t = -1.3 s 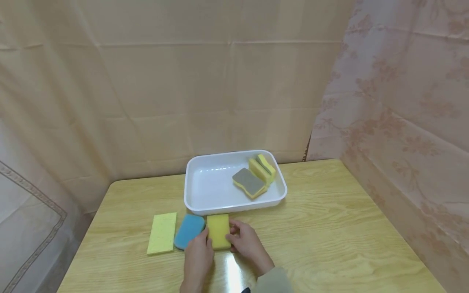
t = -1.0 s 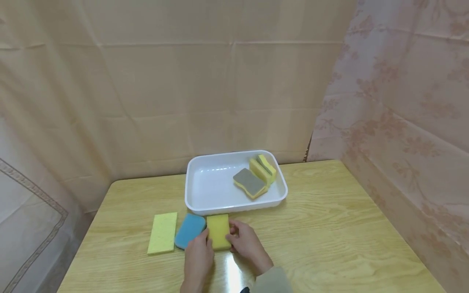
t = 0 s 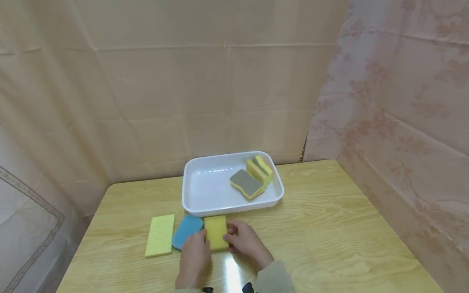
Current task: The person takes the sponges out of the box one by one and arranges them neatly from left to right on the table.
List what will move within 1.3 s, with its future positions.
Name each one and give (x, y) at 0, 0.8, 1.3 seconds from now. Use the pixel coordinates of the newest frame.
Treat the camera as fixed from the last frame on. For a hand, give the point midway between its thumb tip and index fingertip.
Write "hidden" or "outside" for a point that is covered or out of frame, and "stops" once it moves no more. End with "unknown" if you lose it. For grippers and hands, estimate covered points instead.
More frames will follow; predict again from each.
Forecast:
left hand: (208, 236) (212, 218) (219, 200)
right hand: (225, 229) (229, 213) (238, 188)

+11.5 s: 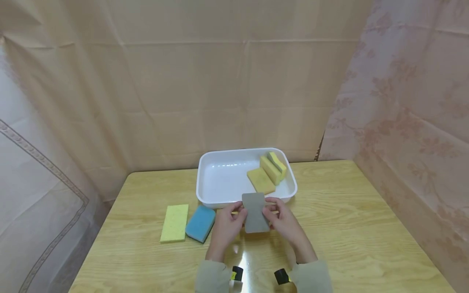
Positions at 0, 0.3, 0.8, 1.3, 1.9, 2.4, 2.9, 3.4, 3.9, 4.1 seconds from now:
gray-topped wavy sponge: (255, 212) (255, 216) (258, 222) (257, 224) stops
left hand: (246, 205) (247, 209) (251, 215) (254, 222) (251, 227) (251, 229) (253, 231) (255, 222) (254, 194) (257, 187)
right hand: (265, 204) (264, 208) (266, 213) (267, 218) (264, 224) (263, 225) (264, 226) (265, 216) (272, 185) (274, 173)

